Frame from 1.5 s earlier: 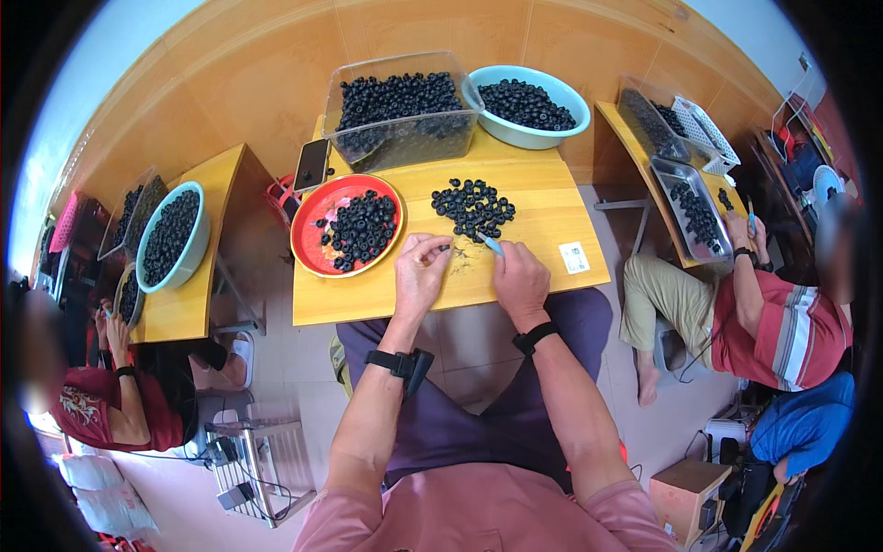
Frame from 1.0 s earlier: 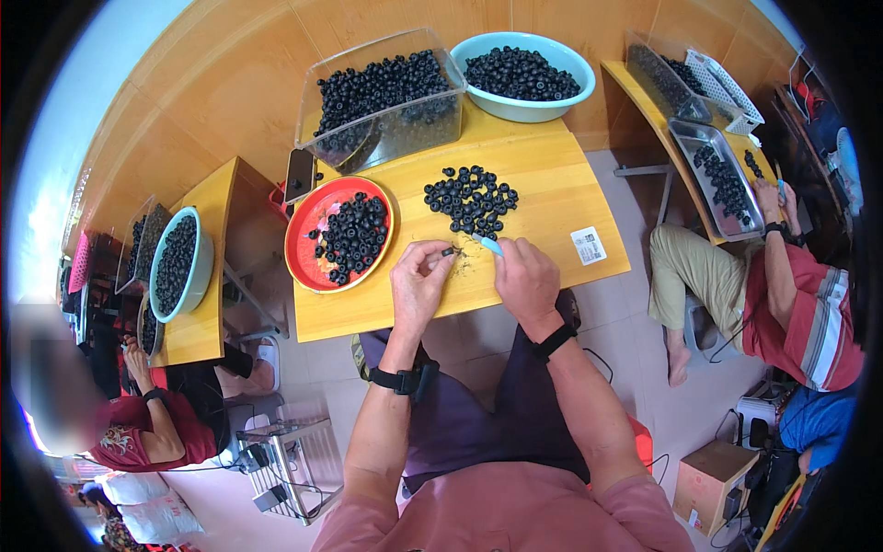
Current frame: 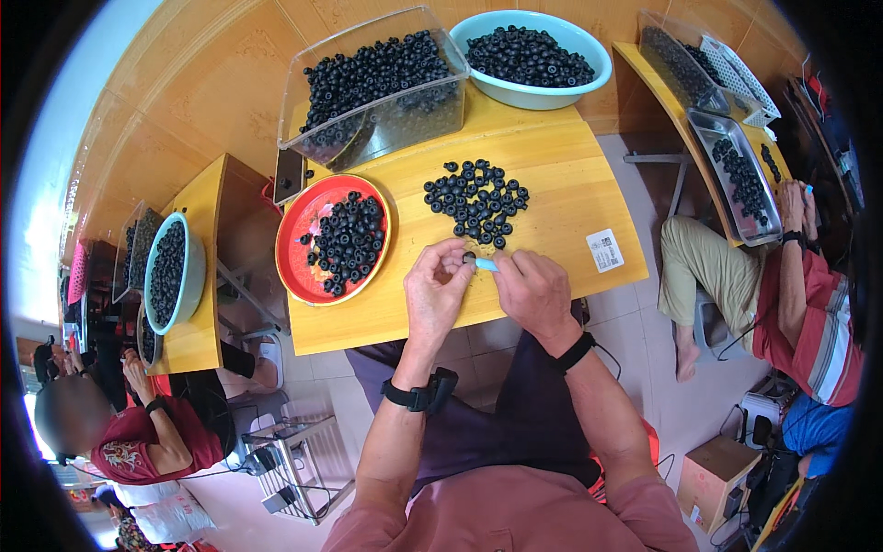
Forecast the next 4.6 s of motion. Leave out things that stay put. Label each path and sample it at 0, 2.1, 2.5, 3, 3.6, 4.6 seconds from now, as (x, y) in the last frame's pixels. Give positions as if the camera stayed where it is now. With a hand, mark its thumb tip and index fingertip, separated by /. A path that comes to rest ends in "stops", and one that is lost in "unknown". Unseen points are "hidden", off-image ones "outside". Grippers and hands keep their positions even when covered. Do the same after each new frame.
small black dried fruit: hidden hidden hidden hidden (447, 256) (468, 261)
left hand: (470, 266)/(462, 243) (474, 272)/(460, 242) (470, 269)/(461, 248) (360, 245)/(354, 236) (454, 262)/(447, 248) (468, 270)/(460, 248)

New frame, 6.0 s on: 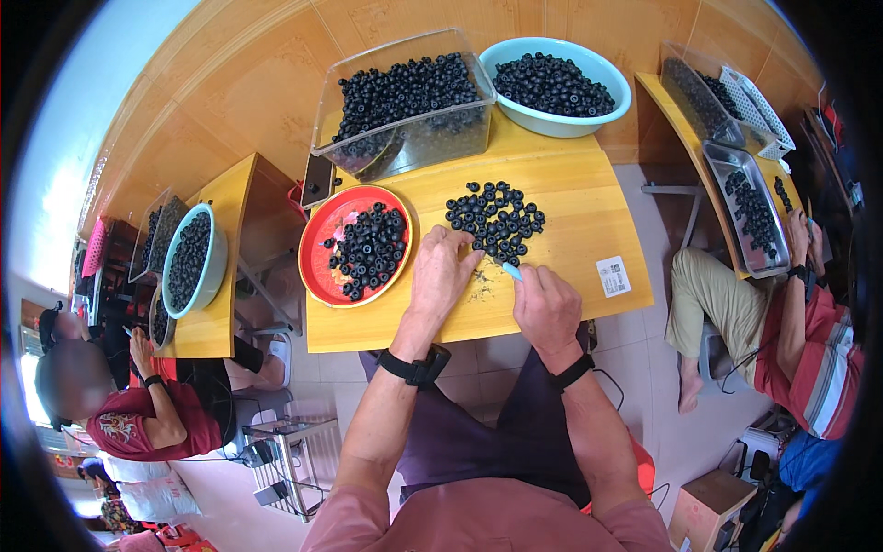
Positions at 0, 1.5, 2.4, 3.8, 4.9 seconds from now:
small black dried fruit: (476, 246) (483, 275) hidden hidden hidden
small black dried fruit: hidden hidden hidden (485, 275) (415, 272)
left hand: (477, 255)/(466, 239) (486, 283)/(479, 261) (386, 274)/(380, 260) (486, 281)/(477, 265) (418, 279)/(413, 267)

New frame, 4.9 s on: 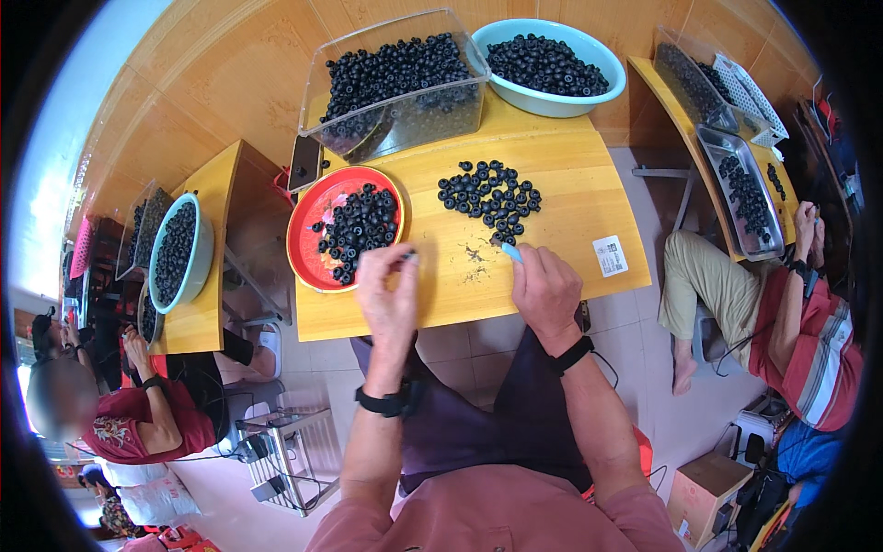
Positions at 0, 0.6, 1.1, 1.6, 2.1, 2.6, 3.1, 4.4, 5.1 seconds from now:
small knife with light blue handle: (509, 250) (517, 247) (515, 249) (505, 254) (495, 262) (498, 254) (512, 250) (516, 241) (530, 250)
left hand: (412, 260)/(406, 249) (474, 245)/(475, 230) (487, 249)/(486, 233) (479, 262)/(473, 246) (484, 267)/(476, 246) (479, 263)/(467, 245) (382, 242)/(376, 229) (492, 244)/(490, 233) (495, 268)/(495, 257)

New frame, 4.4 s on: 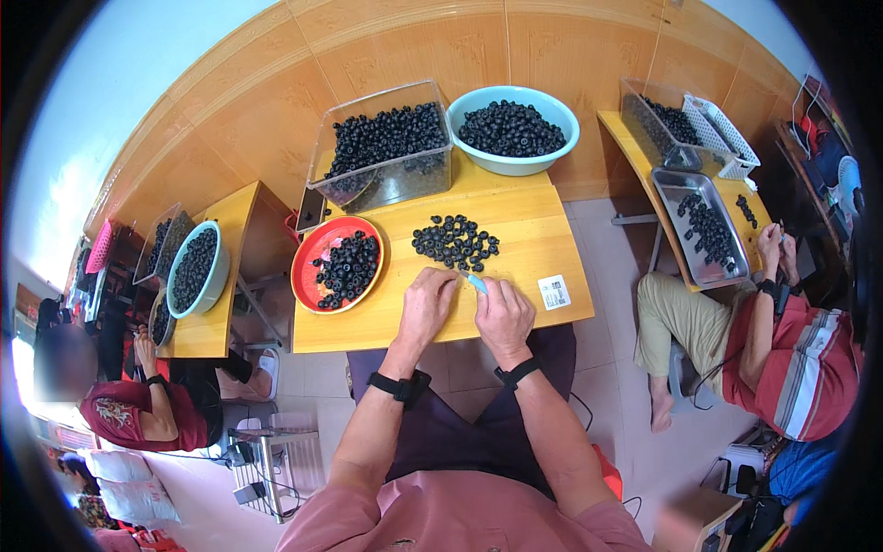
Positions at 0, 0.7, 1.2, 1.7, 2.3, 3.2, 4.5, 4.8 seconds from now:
small knife with light blue handle: (475, 282) (488, 290) (488, 298) (466, 302) stops
left hand: (455, 285)/(454, 275) (457, 304)/(456, 294) (458, 307)/(456, 298) (452, 304)/(442, 289) (456, 304)/(447, 288) (454, 304)/(437, 307) (450, 301)/(445, 289) (451, 303)/(445, 294)
right hand: (482, 289)/(486, 283) (492, 297)/(494, 291) (494, 302)/(494, 297) (476, 306)/(476, 297) stops

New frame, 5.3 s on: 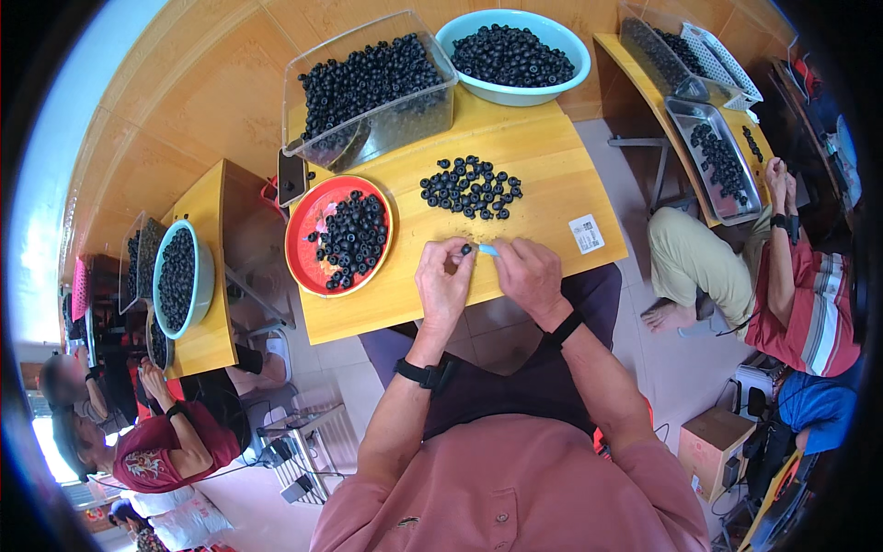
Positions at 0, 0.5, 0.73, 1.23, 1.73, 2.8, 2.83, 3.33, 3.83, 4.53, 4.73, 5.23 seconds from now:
small black dried fruit: hidden hidden hidden hidden hidden hidden hidden (447, 236) (459, 248) stops
left hand: (471, 255)/(463, 242) (471, 255)/(461, 241) (472, 254)/(460, 242) (471, 254)/(459, 240) (469, 253)/(459, 244) (441, 227)/(446, 213) (440, 228)/(445, 215) (456, 240)/(445, 231) (463, 252)/(455, 240) stops

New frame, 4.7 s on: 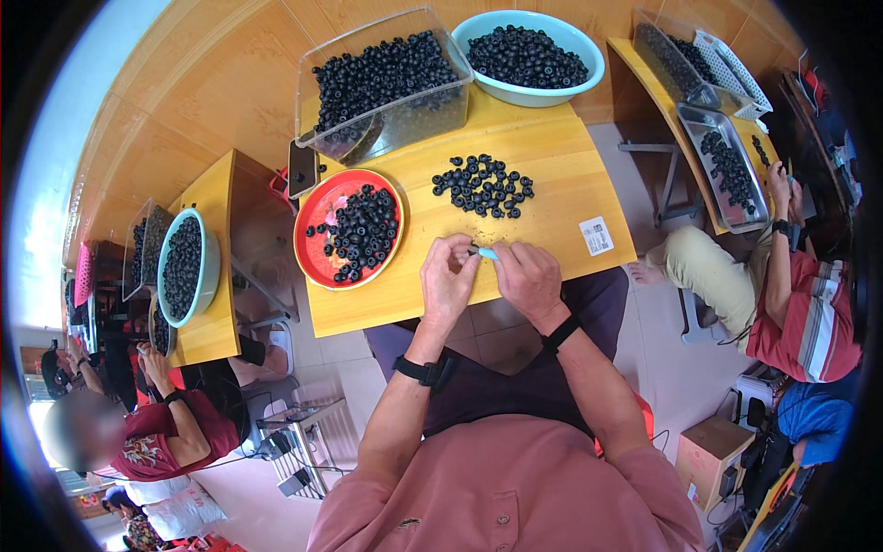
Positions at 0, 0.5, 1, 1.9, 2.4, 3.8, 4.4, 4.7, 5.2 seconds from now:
small black dried fruit: hidden hidden hidden hidden (447, 212) (474, 251) (473, 247) stops
left hand: (477, 256)/(467, 240) (473, 252)/(462, 239) (472, 252)/(467, 241) (432, 198)/(437, 173) (450, 219)/(445, 202) (475, 258)/(467, 241) (477, 255)/(462, 240) (477, 254)/(461, 244) (470, 252)/(463, 241)

